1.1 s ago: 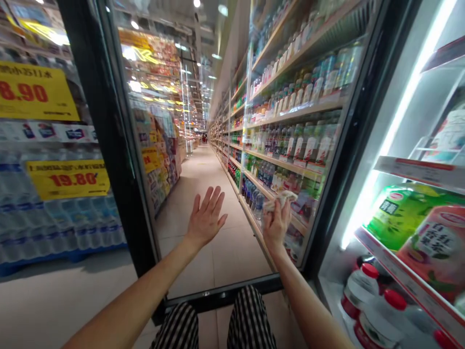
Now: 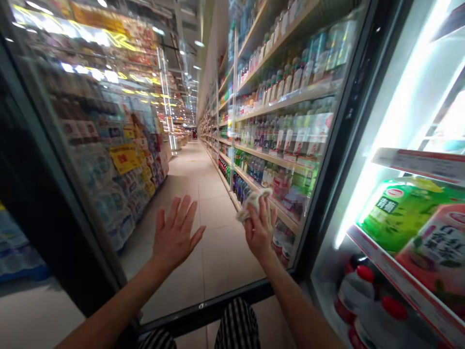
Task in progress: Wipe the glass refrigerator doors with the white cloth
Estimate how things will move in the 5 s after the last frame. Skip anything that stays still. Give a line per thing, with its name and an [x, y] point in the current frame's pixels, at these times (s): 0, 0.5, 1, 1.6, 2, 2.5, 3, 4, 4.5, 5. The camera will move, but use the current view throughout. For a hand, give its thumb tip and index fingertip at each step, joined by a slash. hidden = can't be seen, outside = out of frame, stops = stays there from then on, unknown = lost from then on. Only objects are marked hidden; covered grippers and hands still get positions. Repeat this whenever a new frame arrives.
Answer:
white cloth: [256, 207] [221, 198] [212, 178] [204, 175] [199, 183] [213, 228] [212, 184] [227, 198] [232, 205] [233, 173]
left hand: [203, 226]/[195, 203] [205, 226]/[201, 206] [228, 194]/[228, 171] [200, 204]/[209, 192] [193, 211]/[205, 193] [198, 228]/[217, 217] [205, 207]/[221, 193] [212, 207]/[232, 195] [220, 214]/[240, 204] [222, 200]/[241, 187]
right hand: [245, 221]/[242, 208] [221, 214]/[214, 202] [248, 199]/[257, 178] [253, 198]/[258, 178] [252, 197]/[256, 179] [252, 197]/[254, 179] [253, 197]/[255, 180] [253, 197]/[254, 180] [253, 201]/[258, 180] [256, 203]/[262, 181]

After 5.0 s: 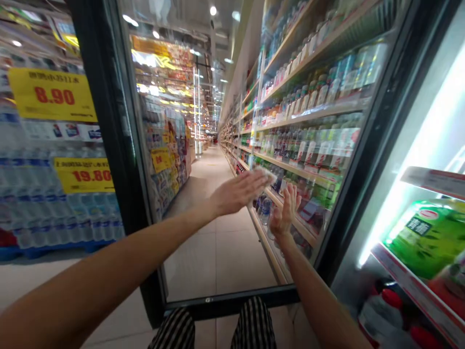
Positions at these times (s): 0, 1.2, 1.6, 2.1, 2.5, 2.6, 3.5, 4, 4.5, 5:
white cloth: [261, 180] [302, 196] [262, 210] [281, 215] [256, 217] [302, 221] [293, 223] [256, 228] [238, 239] [283, 230]
left hand: [250, 202]/[267, 193] [226, 224]/[228, 200] [228, 222]/[228, 199] [229, 222]/[229, 200] [230, 221]/[228, 200] [230, 222]/[229, 201] [221, 237]/[224, 217] stops
right hand: [278, 209]/[285, 189] [287, 204]/[294, 190] [260, 222]/[259, 209] [269, 228]/[271, 215] [253, 232]/[251, 219] [279, 228]/[286, 214] [277, 237]/[284, 222] [254, 242]/[254, 227] [244, 249]/[240, 234] [272, 243]/[275, 229]

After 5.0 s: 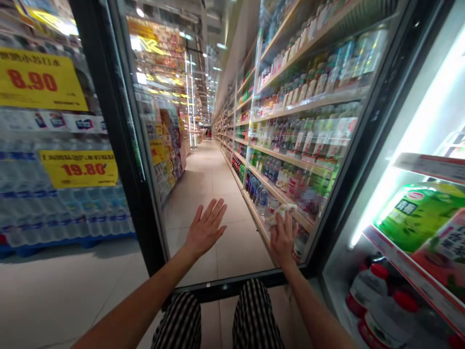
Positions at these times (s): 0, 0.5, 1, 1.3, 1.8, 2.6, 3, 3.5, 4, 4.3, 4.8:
white cloth: [283, 215] [309, 221] [287, 204] [270, 193] [216, 182] [170, 171] [232, 149] [307, 139] [326, 128] [246, 133] [292, 123]
left hand: [224, 224]/[226, 206] [225, 225]/[226, 207] [225, 225]/[226, 206] [218, 227]/[222, 210] [186, 224]/[180, 203] [166, 197]/[142, 169] [201, 158]/[196, 128] [209, 147]/[204, 116] stops
right hand: [273, 227]/[275, 214] [291, 225]/[299, 213] [273, 219]/[278, 205] [255, 211]/[255, 197] [219, 203]/[210, 192] [189, 181]/[174, 173] [247, 155]/[238, 140] [296, 157]/[297, 142] [302, 145]/[308, 127] [257, 146]/[251, 131] [278, 144]/[278, 126]

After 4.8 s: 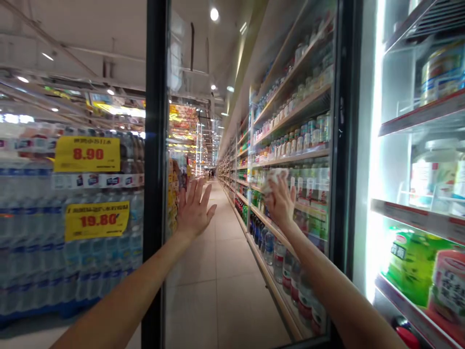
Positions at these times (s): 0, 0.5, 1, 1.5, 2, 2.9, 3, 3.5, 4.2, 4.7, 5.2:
white cloth: [275, 182] [306, 202] [295, 206] [260, 218] [261, 212] [244, 247] [238, 237] [197, 193] [238, 210] [252, 188] [274, 216]
right hand: [267, 197]/[265, 185] [290, 209]/[295, 196] [287, 220]/[291, 207] [263, 230]/[260, 217] [281, 223]/[285, 210] [279, 225]/[282, 212] [279, 225]/[282, 212] [279, 225]/[283, 212] [280, 226]/[283, 212] [292, 224]/[298, 210] [293, 226]/[298, 211]

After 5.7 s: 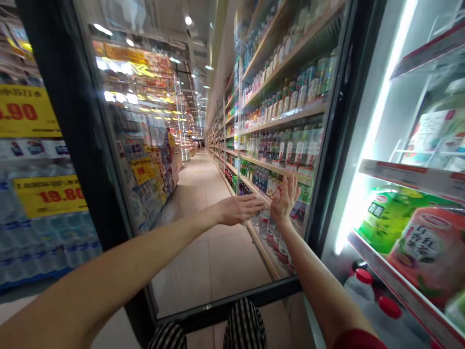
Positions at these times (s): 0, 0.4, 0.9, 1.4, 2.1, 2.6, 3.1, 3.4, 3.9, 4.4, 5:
white cloth: [256, 206] [237, 231] [214, 211] [160, 181] [194, 199] [197, 169] [220, 177] [214, 180] [236, 186] [253, 191] [307, 174]
left hand: [250, 210]/[263, 205] [234, 230]/[248, 225] [209, 225]/[222, 215] [173, 207]/[178, 189] [190, 220]/[203, 206] [205, 197]/[213, 178] [222, 199]/[222, 174] [197, 200]/[189, 175] stops
right hand: [278, 192]/[285, 176] [278, 192]/[284, 176] [278, 192]/[284, 177] [277, 192]/[284, 177] [277, 192]/[285, 177] [277, 192]/[285, 177] [221, 202]/[218, 181] [216, 193]/[213, 178] [234, 201]/[232, 186] [249, 203]/[247, 189] [293, 175]/[302, 163]

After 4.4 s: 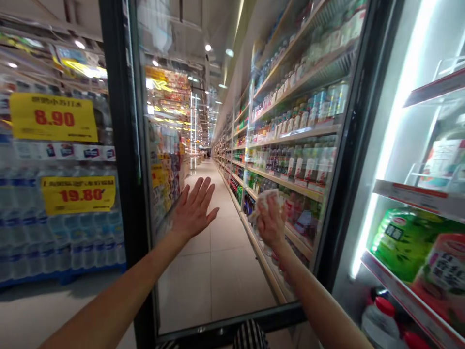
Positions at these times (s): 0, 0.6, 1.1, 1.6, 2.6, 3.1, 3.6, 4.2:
white cloth: [268, 204] [322, 191] [306, 165] [303, 181] [278, 199] [264, 212] [277, 211] [302, 209]
left hand: [218, 207]/[215, 184] [217, 207]/[215, 184] [217, 207]/[215, 184] [217, 207]/[215, 184] [217, 207]/[215, 185] [217, 210]/[216, 187] [219, 217]/[218, 196] [219, 217]/[218, 196]
right hand: [264, 215]/[263, 202] [308, 191]/[317, 179] [289, 174]/[295, 160] [289, 186]/[296, 174] [274, 212]/[278, 198] [264, 224]/[264, 209] [268, 226]/[268, 212] [290, 219]/[299, 206]

